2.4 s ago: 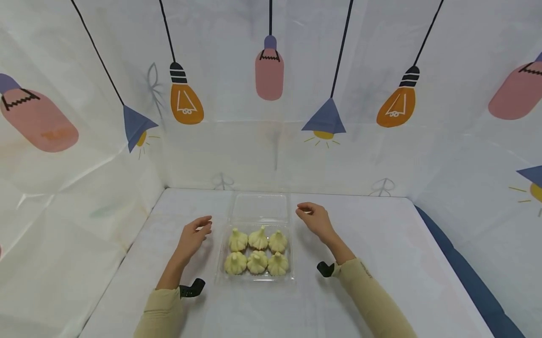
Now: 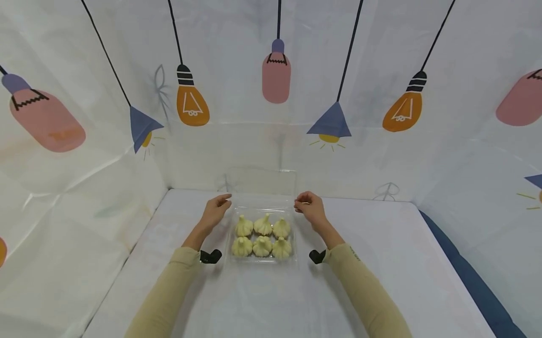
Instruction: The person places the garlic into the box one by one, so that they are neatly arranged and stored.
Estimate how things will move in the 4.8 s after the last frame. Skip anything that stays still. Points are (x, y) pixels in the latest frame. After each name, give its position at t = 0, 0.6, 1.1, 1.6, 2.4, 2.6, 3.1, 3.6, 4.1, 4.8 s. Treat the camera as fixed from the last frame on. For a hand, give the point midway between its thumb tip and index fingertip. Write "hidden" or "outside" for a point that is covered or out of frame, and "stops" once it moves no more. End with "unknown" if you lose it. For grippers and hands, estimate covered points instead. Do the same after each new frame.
left hand: (229, 199) (224, 201) (222, 208) (222, 214) (222, 237) (223, 241) stops
right hand: (297, 203) (298, 208) (301, 209) (298, 218) (297, 238) (297, 242) (297, 248) stops

